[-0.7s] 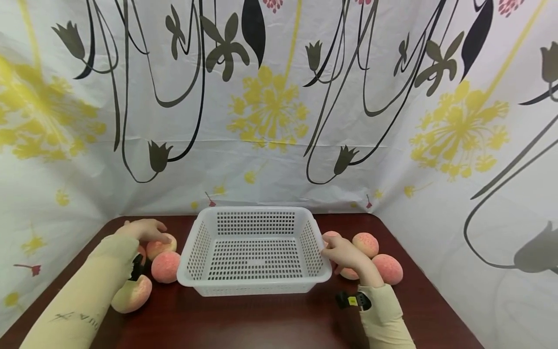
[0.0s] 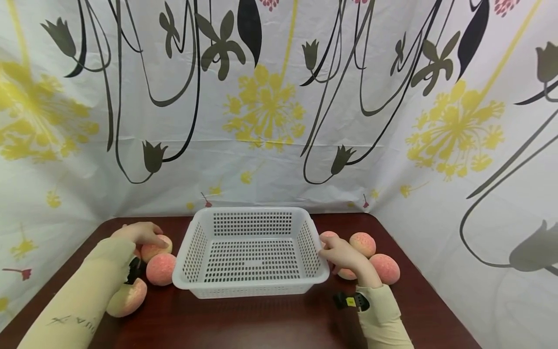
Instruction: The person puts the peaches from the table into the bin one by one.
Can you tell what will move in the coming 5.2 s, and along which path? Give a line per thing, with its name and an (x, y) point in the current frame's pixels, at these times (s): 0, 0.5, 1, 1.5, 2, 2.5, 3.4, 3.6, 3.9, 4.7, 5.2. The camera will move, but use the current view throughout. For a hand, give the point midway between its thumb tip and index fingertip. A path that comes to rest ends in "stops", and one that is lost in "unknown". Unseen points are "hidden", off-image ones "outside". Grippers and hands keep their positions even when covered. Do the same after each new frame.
yellow-pink peach: (156, 249) (157, 249) (157, 248) (157, 244) (159, 242) (160, 240) (155, 229) (153, 227) (151, 220) (178, 212) (207, 215)

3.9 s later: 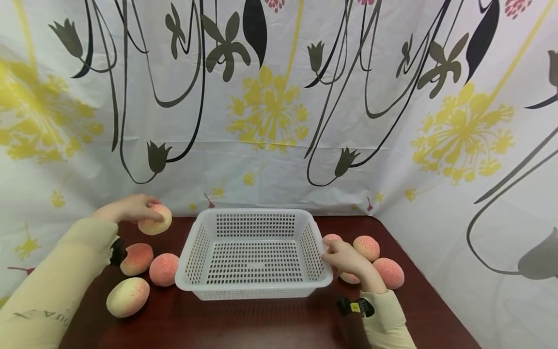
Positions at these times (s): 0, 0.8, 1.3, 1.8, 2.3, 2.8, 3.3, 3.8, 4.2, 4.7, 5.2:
yellow-pink peach: (154, 220) (181, 213) (210, 216) (238, 223) (257, 227) (278, 232) (287, 236) (291, 239) stops
left hand: (168, 213) (195, 207) (224, 212) (252, 217) (270, 223) (289, 230) (298, 235) (301, 240) (303, 238) (303, 237) (290, 211)

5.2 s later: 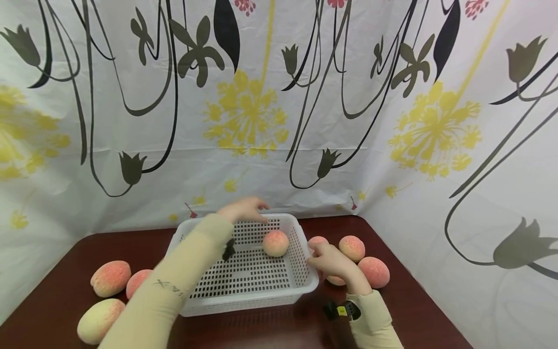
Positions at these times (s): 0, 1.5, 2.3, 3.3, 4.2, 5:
pink and yellow peach: (111, 278) (111, 278) (110, 278) (106, 275) (92, 257) (119, 239)
left hand: (272, 215) (121, 266) (123, 271) (119, 272) (105, 253) unknown

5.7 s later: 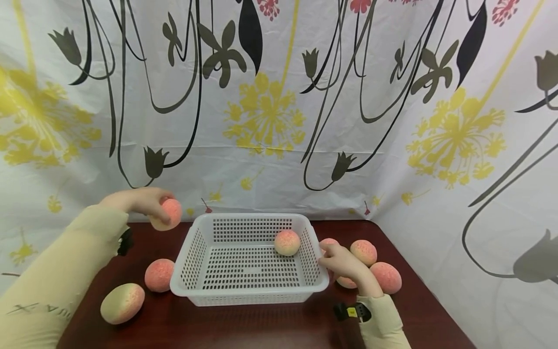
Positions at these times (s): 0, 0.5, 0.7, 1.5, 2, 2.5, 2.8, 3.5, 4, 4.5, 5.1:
pink and yellow peach: (166, 214) (201, 210) (210, 210) (240, 225) (254, 232) (260, 238) (261, 240) stops
left hand: (178, 213) (212, 211) (222, 210) (251, 223) (264, 230) (269, 238) (271, 239) (272, 242) (273, 243) (276, 241) (273, 227)

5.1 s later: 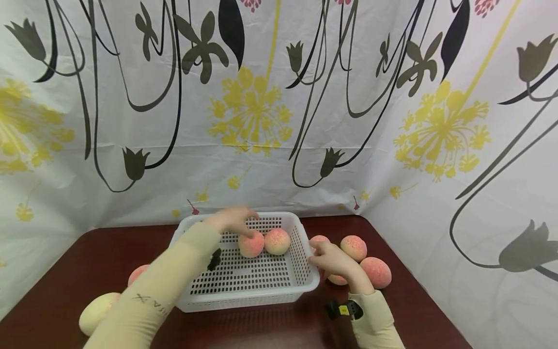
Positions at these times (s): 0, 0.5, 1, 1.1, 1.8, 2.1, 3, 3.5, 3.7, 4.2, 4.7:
round pink peach: (139, 276) (139, 276) (139, 276) (139, 276) (142, 282) (143, 283) (141, 274) (132, 265) (131, 260) (129, 250) (150, 230)
left hand: (261, 227) (206, 207) (168, 242) (166, 251) (164, 278) (162, 286) (157, 279) (147, 267) (147, 263) (146, 252) (171, 222)

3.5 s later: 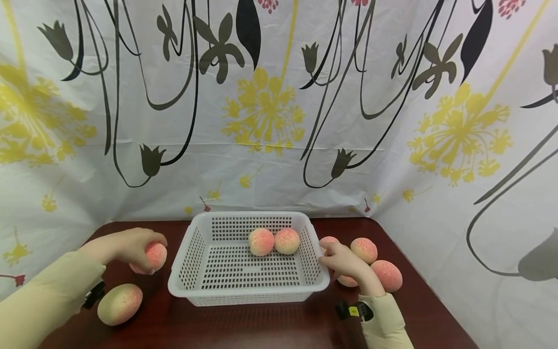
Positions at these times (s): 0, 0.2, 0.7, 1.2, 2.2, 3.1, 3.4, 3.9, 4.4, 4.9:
round pink peach: (150, 258) (149, 253) (147, 244) (168, 225) (224, 223) (234, 241) (235, 243) stops
left hand: (163, 261) (162, 257) (162, 246) (186, 218) (235, 225) (245, 241) (245, 245) (249, 243) stops

